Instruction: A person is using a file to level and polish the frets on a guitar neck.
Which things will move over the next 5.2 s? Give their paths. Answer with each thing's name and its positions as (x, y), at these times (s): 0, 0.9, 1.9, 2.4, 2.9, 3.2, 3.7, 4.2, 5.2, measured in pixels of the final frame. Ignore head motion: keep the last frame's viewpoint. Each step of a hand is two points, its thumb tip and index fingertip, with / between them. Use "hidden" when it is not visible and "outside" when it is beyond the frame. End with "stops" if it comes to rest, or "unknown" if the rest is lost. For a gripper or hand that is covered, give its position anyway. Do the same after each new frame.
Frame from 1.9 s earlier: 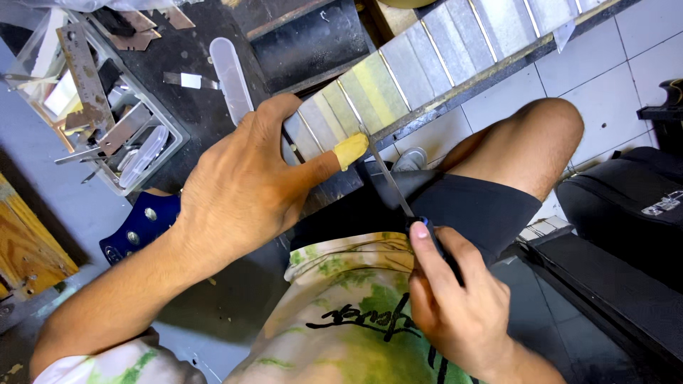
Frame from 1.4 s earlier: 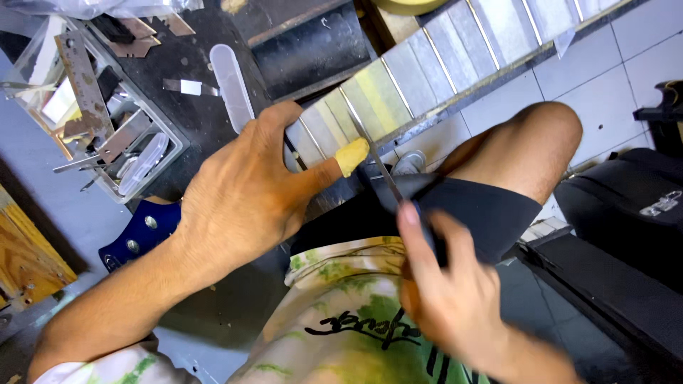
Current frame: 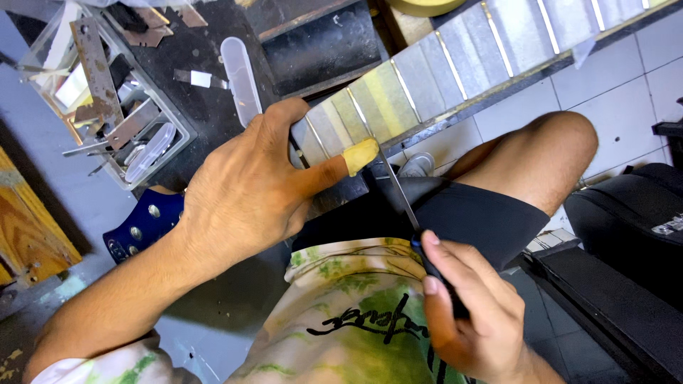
thin metal file with black and blue handle: (413, 222) (417, 168) (415, 217) (409, 194) (387, 161) (403, 198) (407, 198) stops
left hand: (316, 184)/(336, 154) (314, 181)/(331, 142) (336, 170)/(335, 126) (302, 185)/(339, 159) (315, 181)/(344, 153) (301, 187)/(337, 151) (302, 182)/(349, 149) (308, 181)/(345, 149) (316, 174)/(341, 134)
right hand: (434, 270)/(429, 234) (441, 226)/(436, 175) (430, 269)/(426, 224) (437, 253)/(432, 205) (409, 235)/(398, 189) (426, 254)/(414, 211) (434, 257)/(433, 206) (432, 257)/(430, 207) (441, 240)/(427, 191)

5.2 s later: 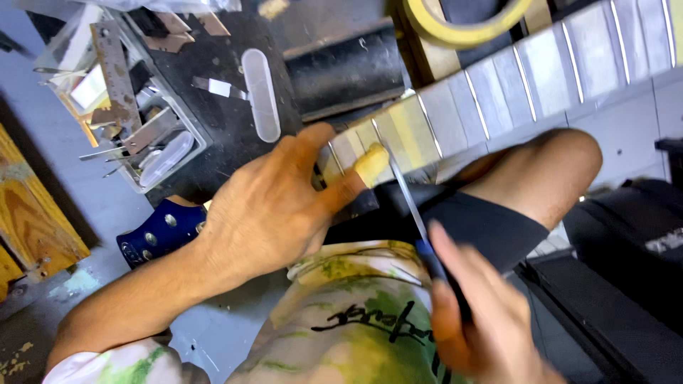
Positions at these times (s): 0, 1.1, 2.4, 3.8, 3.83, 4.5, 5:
thin metal file with black and blue handle: (419, 227) (417, 205) (398, 181) (413, 219) (419, 238) (407, 211) (401, 193)
left hand: (329, 197)/(356, 161) (334, 206)/(360, 184) (328, 195)/(359, 182) (320, 199)/(356, 165) (321, 197)/(356, 165) (327, 201)/(354, 178) (335, 205)/(345, 159)
right hand: (448, 273)/(437, 224) (434, 263)/(452, 200) (420, 254)/(422, 203) (427, 281)/(427, 238) (430, 287)/(429, 245) (423, 272)/(420, 227) (423, 257)/(424, 208)

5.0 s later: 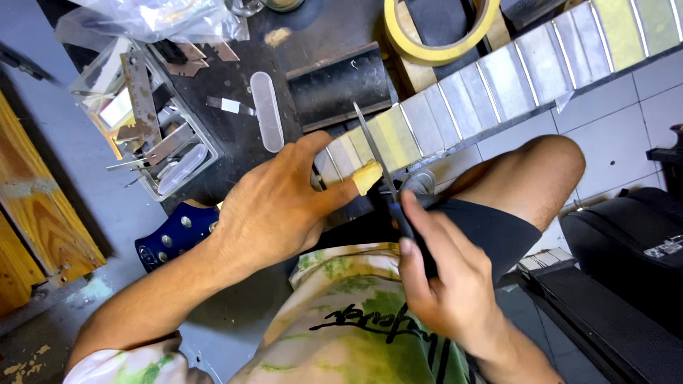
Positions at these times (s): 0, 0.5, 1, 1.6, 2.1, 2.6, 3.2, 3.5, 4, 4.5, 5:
thin metal file with black and blue handle: (392, 191) (461, 223) (451, 238) (438, 244) (410, 230) (393, 191) (417, 235) (410, 218) (412, 237) (387, 181) (391, 184)
left hand: (335, 206)/(343, 165) (320, 200)/(351, 165) (326, 190)/(345, 174) (325, 198)/(343, 192) (322, 196)/(354, 183) (321, 195)/(367, 166) (334, 185)/(364, 163) (340, 184)/(364, 161) (330, 182)/(367, 156) (330, 191)/(369, 163) (330, 193)/(371, 166)
right hand: (413, 247)/(412, 203) (467, 272)/(478, 229) (460, 288)/(468, 242) (451, 297)/(454, 253) (422, 279)/(413, 250) (408, 252)/(405, 209) (420, 284)/(416, 242) (413, 276)/(414, 231) (435, 277)/(405, 239) (424, 258)/(395, 202) (423, 260)/(398, 208)

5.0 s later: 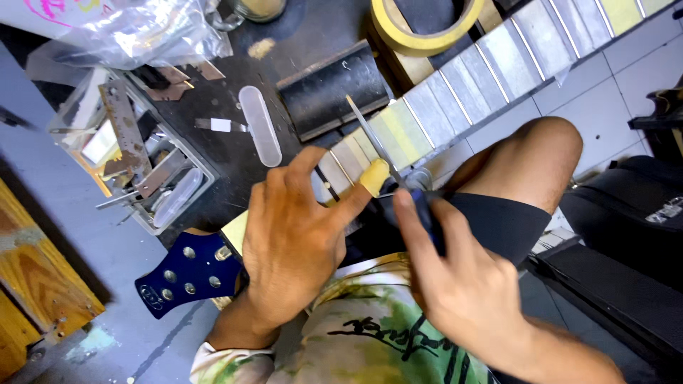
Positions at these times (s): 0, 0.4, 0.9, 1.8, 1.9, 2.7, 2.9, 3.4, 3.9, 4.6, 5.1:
thin metal file with black and blue handle: (400, 182) (398, 179) (416, 213) (401, 178) (437, 235) (413, 203) (403, 187) (502, 202) (457, 222) (438, 243) (425, 222)
left hand: (338, 200)/(379, 165) (333, 203)/(377, 175) (339, 197)/(381, 167) (349, 199)/(379, 165) (351, 194)/(379, 164) (348, 192)/(375, 163) (350, 192)/(373, 164) (352, 194)/(360, 159) (372, 215)/(363, 216) (330, 204)/(370, 175) (347, 200)/(370, 187)
right hand: (444, 257)/(412, 206) (431, 255)/(402, 202) (438, 267)/(426, 226) (423, 243)/(426, 195) (446, 269)/(446, 230) (434, 256)/(432, 208) (424, 243)/(428, 197) (501, 249)/(535, 206) (475, 270)/(484, 223) (459, 281)/(441, 252) (449, 267)/(437, 235)

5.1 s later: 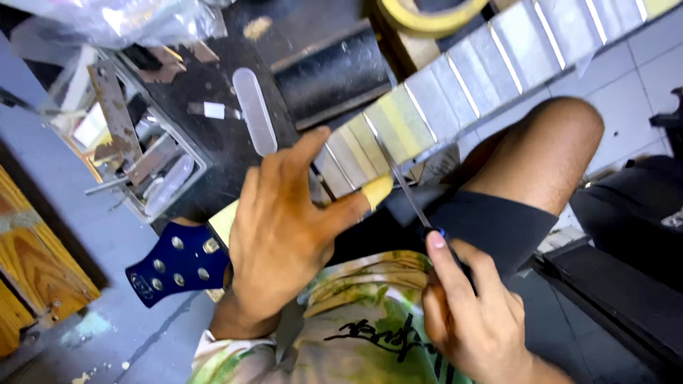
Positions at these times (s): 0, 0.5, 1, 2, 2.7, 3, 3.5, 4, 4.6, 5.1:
thin metal file with black and blue handle: (426, 223) (426, 224) (434, 242) (420, 175) (436, 242) (413, 190) (433, 227) (429, 226) (508, 197) (448, 225)
left hand: (343, 197)/(367, 185) (338, 194)/(373, 175) (343, 188)/(384, 162) (330, 184)/(376, 163) (358, 185)/(382, 158) (338, 185)/(383, 157) (370, 187)/(370, 151) (360, 183)/(377, 158) (326, 187)/(386, 162) (346, 189)/(347, 165)
right hand: (449, 272)/(437, 238) (446, 283)/(434, 239) (445, 288)/(441, 246) (431, 235)/(441, 179) (448, 288)/(448, 255) (434, 257)/(432, 210) (444, 278)/(443, 233) (441, 276)/(441, 229) (509, 249)/(531, 197) (473, 276)/(472, 229)

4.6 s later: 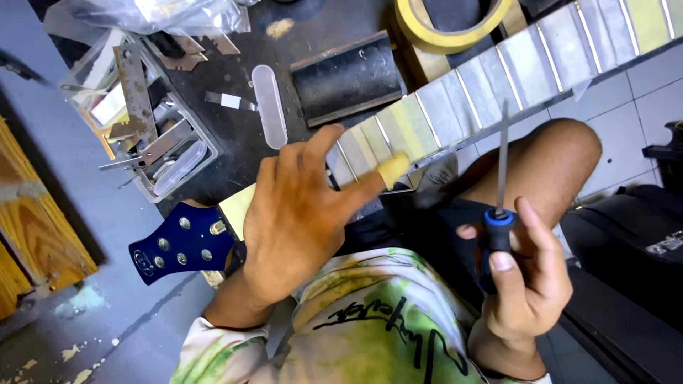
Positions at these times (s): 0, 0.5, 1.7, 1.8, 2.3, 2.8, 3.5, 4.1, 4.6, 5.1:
thin metal file with black and blue handle: (499, 206) (441, 228) (432, 234) (425, 219) (408, 177) (409, 184) (398, 162) (416, 165) (405, 174) (397, 160)
left hand: (330, 182)/(389, 163) (350, 185)/(352, 162) (349, 187)/(380, 156) (342, 195)/(379, 159) (345, 187)/(370, 164) (350, 190)/(368, 172) (351, 185)/(373, 164) (346, 187)/(372, 165) (346, 194)/(380, 156) (347, 181)/(374, 149)
right hand: (496, 255)/(521, 208) (461, 277)/(463, 233) (446, 273)/(432, 232) (447, 255)/(433, 216) (434, 235)/(418, 190) (436, 244)/(421, 194) (429, 227)/(415, 180) (439, 214)/(429, 164) (427, 235)/(418, 189) (418, 225)/(407, 174)

